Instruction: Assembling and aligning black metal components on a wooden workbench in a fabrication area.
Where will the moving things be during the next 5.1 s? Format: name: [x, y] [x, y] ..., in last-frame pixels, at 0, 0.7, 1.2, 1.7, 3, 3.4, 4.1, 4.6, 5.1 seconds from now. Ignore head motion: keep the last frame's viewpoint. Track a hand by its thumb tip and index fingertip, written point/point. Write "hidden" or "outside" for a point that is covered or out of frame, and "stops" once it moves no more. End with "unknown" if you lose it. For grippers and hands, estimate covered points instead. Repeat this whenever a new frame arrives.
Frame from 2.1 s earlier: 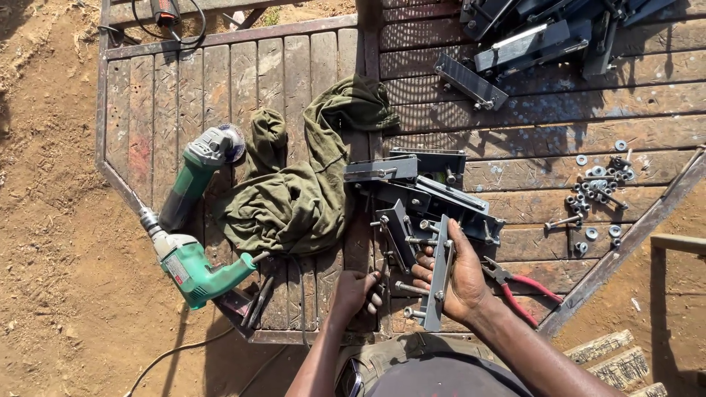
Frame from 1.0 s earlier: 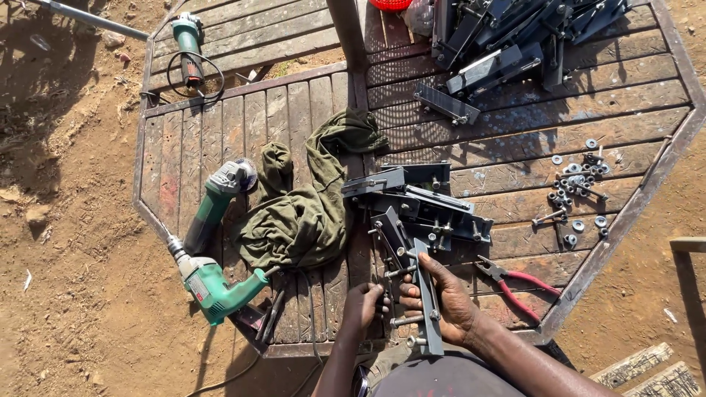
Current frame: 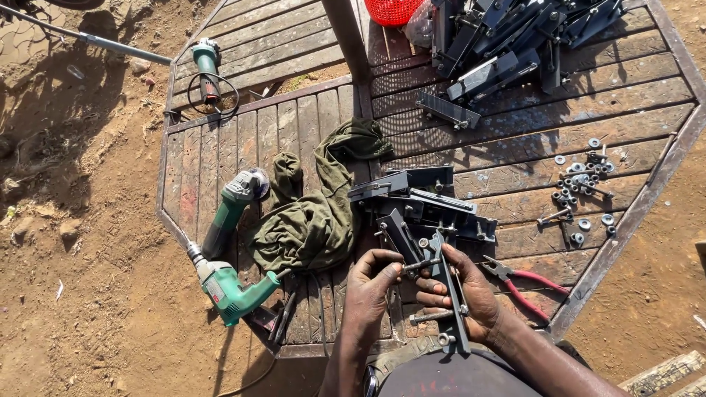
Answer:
dark grey metal bracket with bolts: [448, 294] [446, 294] [446, 297] [446, 295] [446, 290] [446, 289] [446, 289] [453, 278] [461, 268]
left hand: [399, 268]/[402, 261] [400, 270]/[406, 264] [403, 261]/[407, 269] [405, 259]/[409, 264] [408, 267]/[410, 259] [409, 265]/[409, 258] [409, 264]/[408, 255] [418, 274]/[416, 278] [427, 288]/[429, 289]
right hand: [442, 246]/[427, 273] [439, 245]/[420, 270] [438, 249]/[417, 275] [439, 247]/[416, 271] [439, 242]/[422, 268] [438, 242]/[420, 269] [439, 242]/[422, 268] [451, 234]/[438, 259] [461, 226]/[442, 247]

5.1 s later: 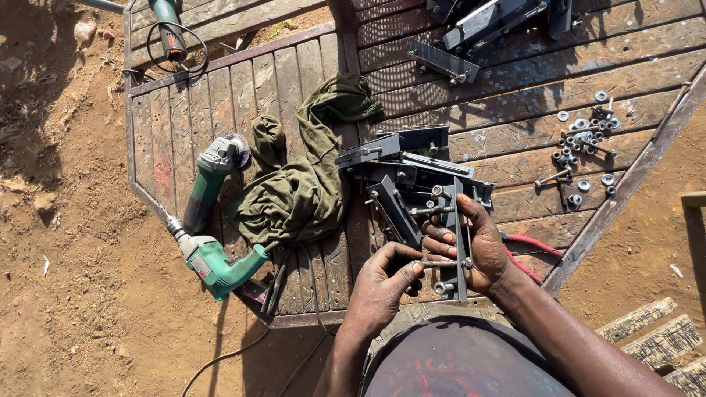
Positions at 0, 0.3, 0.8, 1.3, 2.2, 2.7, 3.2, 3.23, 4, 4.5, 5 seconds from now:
dark grey metal bracket with bolts: [456, 241] [457, 240] [456, 241] [453, 240] [454, 244] [454, 243] [450, 240] [449, 240] [442, 264] [442, 250] [449, 236]
left hand: [420, 263]/[422, 263] [421, 268]/[421, 265] [422, 259]/[424, 269] [415, 271]/[418, 259] [421, 259]/[421, 273] [424, 259]/[421, 259] [424, 265]/[418, 257] [424, 265]/[418, 257] [419, 300]/[428, 302] [412, 291]/[409, 288] [413, 247]/[412, 249]
right hand: [457, 195]/[437, 219] [458, 192]/[437, 219] [460, 191]/[437, 221] [457, 188]/[435, 218] [457, 195]/[434, 224] [460, 194]/[434, 222] [453, 191]/[430, 218] [452, 191]/[429, 218] [414, 230]/[418, 245] [415, 215]/[425, 233] [452, 192]/[435, 217]

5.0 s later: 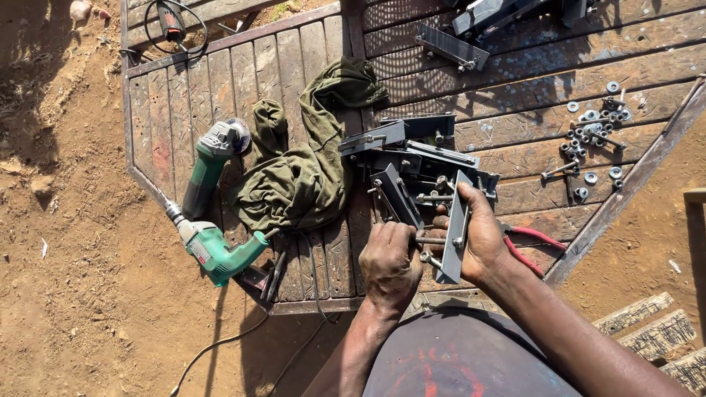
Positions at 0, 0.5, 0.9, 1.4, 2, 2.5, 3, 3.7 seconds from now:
dark grey metal bracket with bolts: [452, 228] [459, 245] [455, 239] [460, 227] [462, 231] [439, 253] stops
left hand: [415, 238]/[414, 240] [436, 276]/[429, 273] [430, 270]/[430, 267] [421, 249]/[417, 246] [417, 251]/[410, 229] [401, 212]/[402, 213] [399, 217]/[403, 213] [401, 220]/[401, 207]
right hand: [456, 184]/[438, 209] [438, 205]/[441, 225] [434, 198]/[436, 221] [463, 176]/[447, 201] [448, 186]/[445, 203] [407, 216]/[412, 223] [406, 223]/[410, 226] [412, 224]/[403, 220]

